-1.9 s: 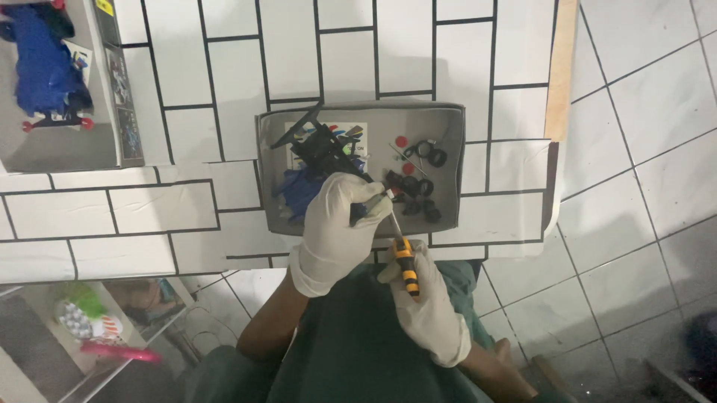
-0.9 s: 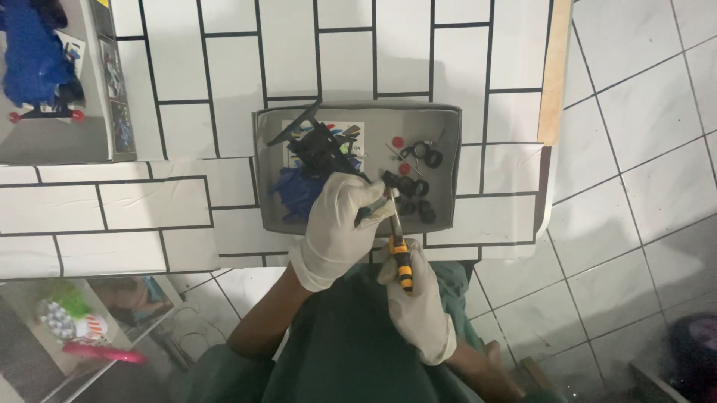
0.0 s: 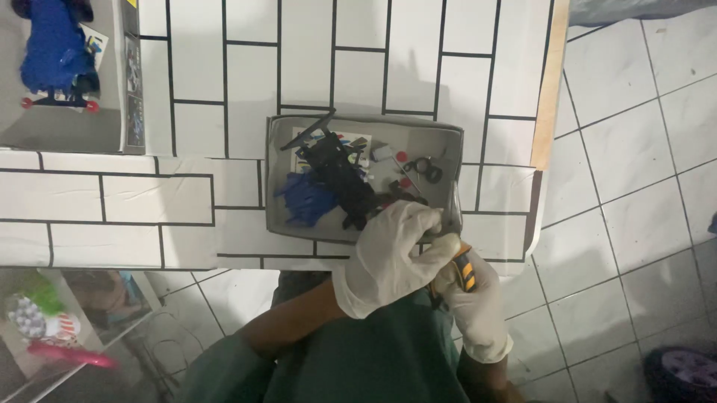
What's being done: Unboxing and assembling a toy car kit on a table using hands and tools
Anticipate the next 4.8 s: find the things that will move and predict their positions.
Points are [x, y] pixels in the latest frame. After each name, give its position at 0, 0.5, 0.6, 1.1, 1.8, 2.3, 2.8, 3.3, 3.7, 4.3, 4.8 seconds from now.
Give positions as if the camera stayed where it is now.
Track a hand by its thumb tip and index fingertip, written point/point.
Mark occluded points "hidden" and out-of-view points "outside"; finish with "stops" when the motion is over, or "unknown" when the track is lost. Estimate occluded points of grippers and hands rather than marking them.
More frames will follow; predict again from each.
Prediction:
yellow and black pliers: [460, 262] [258, 226] [212, 205] [190, 174] [184, 194] stops
gray cardboard parts tray: [364, 177] [364, 177] [364, 177] [364, 177] [373, 178] [383, 174] [357, 168] [351, 169] [372, 189] [372, 209] hidden
printed toy car box lid: hidden hidden hidden hidden hidden [499, 170] [482, 165] [459, 159] [429, 38] [378, 135] [383, 135]
left hand: [442, 233]/[434, 232] [243, 197]/[253, 193] [200, 187]/[199, 182] [186, 162]/[184, 172] [340, 240]/[263, 166] [331, 236]/[255, 165] [275, 198]/[236, 175] [250, 195]/[223, 165] [274, 213]/[272, 181] [266, 183]/[273, 163] [329, 200]/[279, 167]
right hand: [438, 269]/[437, 248] [460, 272]/[444, 269] [467, 239]/[460, 250] [452, 214]/[455, 202] [460, 198]/[454, 201] [515, 198]/[512, 181] [498, 184]/[485, 184] [445, 125]/[467, 99] [544, 41]/[549, 6] [475, 209]/[462, 179] [466, 185]/[487, 150]

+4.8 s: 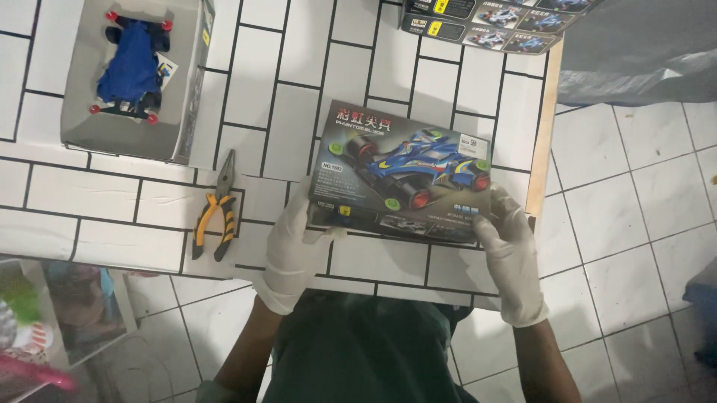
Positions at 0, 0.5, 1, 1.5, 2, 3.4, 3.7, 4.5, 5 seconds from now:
gray cardboard parts tray: hidden hidden hidden hidden hidden [406, 179] [410, 180] [327, 151] [327, 151]
printed toy car box lid: [403, 170] [407, 171] [409, 170] [404, 170] [405, 172] [467, 102] [471, 108] [425, 174] [413, 173]
left hand: [347, 223]/[310, 188] [347, 220]/[315, 205] [339, 220]/[306, 182] [345, 215]/[315, 181] [334, 217]/[316, 207] [357, 181]/[382, 149] [359, 177]/[397, 146] [332, 202]/[330, 179] [306, 212]/[324, 207]
right hand: [472, 217]/[489, 191] [474, 228]/[487, 179] [481, 237]/[482, 181] [465, 246]/[490, 168] [444, 245]/[459, 180] [549, 158]/[551, 138] [552, 164]/[554, 144] [488, 230]/[501, 202] [463, 242]/[463, 211]

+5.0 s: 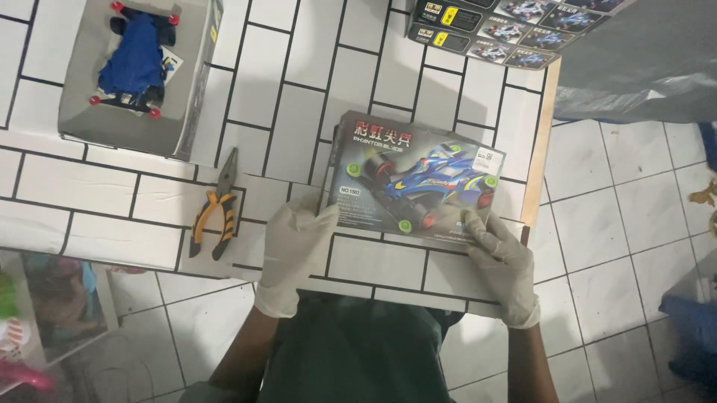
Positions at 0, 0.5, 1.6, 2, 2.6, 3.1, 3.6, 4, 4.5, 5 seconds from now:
printed toy car box lid: [417, 179] [412, 177] [414, 173] [416, 169] [419, 172] [426, 176] [431, 199] [430, 206] [423, 206] [431, 215]
left hand: [310, 213]/[327, 209] [320, 225]/[320, 235] [324, 217]/[320, 218] [339, 208]/[327, 207] [338, 193]/[327, 192] [371, 153]/[350, 125] [364, 156]/[371, 145] [362, 159]/[374, 151] [354, 154]/[358, 139] [372, 161]/[377, 156]
right hand: [461, 248]/[463, 218] [458, 243]/[459, 212] [457, 238]/[462, 207] [456, 240]/[458, 211] [457, 239]/[460, 216] [490, 185]/[511, 168] [484, 179]/[490, 171] [486, 175]/[501, 151] [477, 170]/[475, 134] [386, 186]/[393, 167]

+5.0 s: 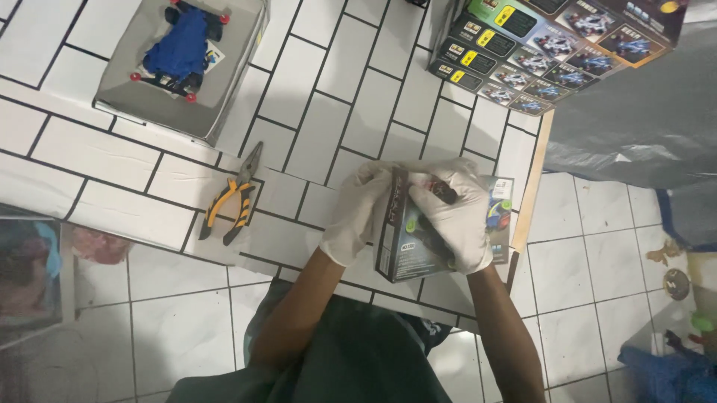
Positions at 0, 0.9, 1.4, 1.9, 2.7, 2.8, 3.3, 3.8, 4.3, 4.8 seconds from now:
printed toy car box lid: [441, 222] [420, 228] [409, 221] [422, 208] [427, 178] [419, 166] [356, 98] [335, 13] [329, 10] [329, 10]
open gray box with printed sides: [181, 58] [181, 58] [181, 58] [181, 58] [181, 58] [181, 58] [181, 58] [174, 58] [118, 116] [385, 195]
left hand: [392, 168]/[395, 165] [393, 173]/[394, 168] [385, 166]/[383, 156] [380, 161]/[365, 139] [359, 124]/[350, 120] [341, 124]/[332, 128] [226, 121]/[218, 131] [166, 134]/[167, 140] [60, 211]/[35, 174] [297, 211]/[284, 187]
right hand: [405, 189]/[414, 173] [418, 162]/[398, 162] [397, 169]/[389, 159] [500, 147]/[487, 157] [441, 219]/[475, 172] [438, 194]/[457, 169] [321, 178]/[356, 103] [306, 57]/[337, 33] [342, 89]/[352, 53] [469, 162]/[466, 161]

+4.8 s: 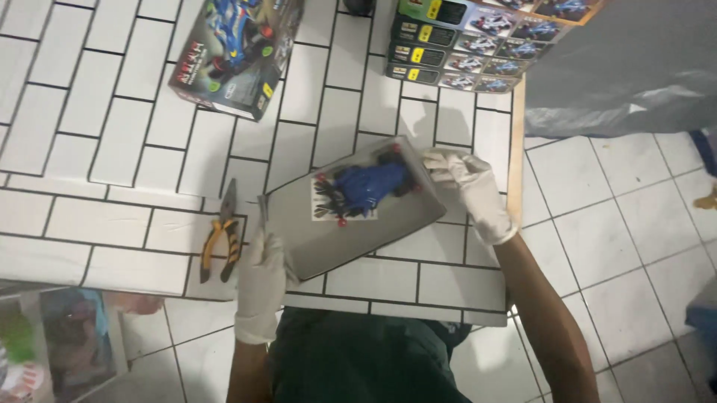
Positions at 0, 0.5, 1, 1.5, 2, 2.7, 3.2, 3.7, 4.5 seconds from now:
open gray box with printed sides: [353, 208] [418, 204] [410, 214] stops
blue toy car: [364, 186] [364, 186] [444, 197] [411, 205] [403, 218] stops
small red roller: [395, 148] [395, 148] [395, 148] [395, 148] [395, 148] [435, 197] hidden hidden [453, 202]
left hand: [271, 240]/[259, 219] [352, 185]/[348, 172] [429, 208]/[426, 180] [397, 222]/[409, 192] [385, 233]/[399, 199] [388, 235]/[400, 203] stops
right hand: [433, 158]/[433, 156] [485, 225]/[497, 205] [483, 225]/[483, 222] [441, 236]/[457, 238] [436, 253]/[450, 249] [435, 209]/[449, 207] [438, 201]/[441, 201] [435, 198]/[438, 197] [440, 249]/[438, 228]

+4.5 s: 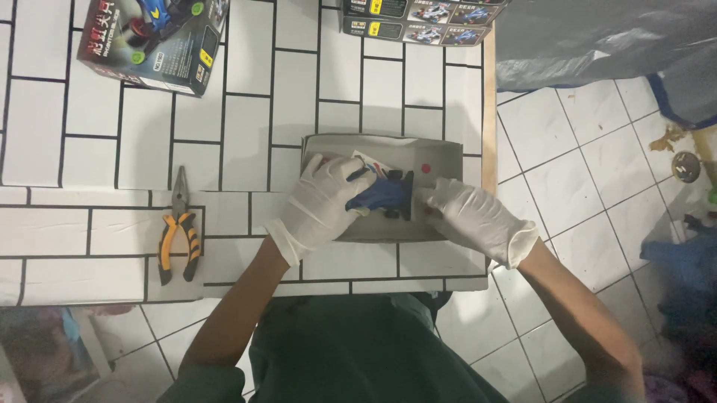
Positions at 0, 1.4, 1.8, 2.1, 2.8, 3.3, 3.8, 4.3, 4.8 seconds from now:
blue toy car: [378, 194] [402, 193] [402, 189] [403, 187] [404, 189] [404, 189] [399, 188] [371, 196] [368, 197]
left hand: [364, 214]/[373, 179] [390, 206]/[405, 175] [388, 205]/[398, 175] [386, 202]/[399, 174] [382, 195]/[397, 182] [382, 200]/[399, 176] [370, 204]/[392, 169] [381, 202]/[396, 181] [368, 207]/[386, 180]
right hand: [418, 221]/[415, 199] [425, 169]/[422, 180] [410, 170]/[413, 164] [410, 176]/[414, 162] [415, 190]/[420, 187] [414, 196]/[417, 196] [418, 195]/[415, 201] [417, 199]/[413, 205] [423, 196]/[426, 203]

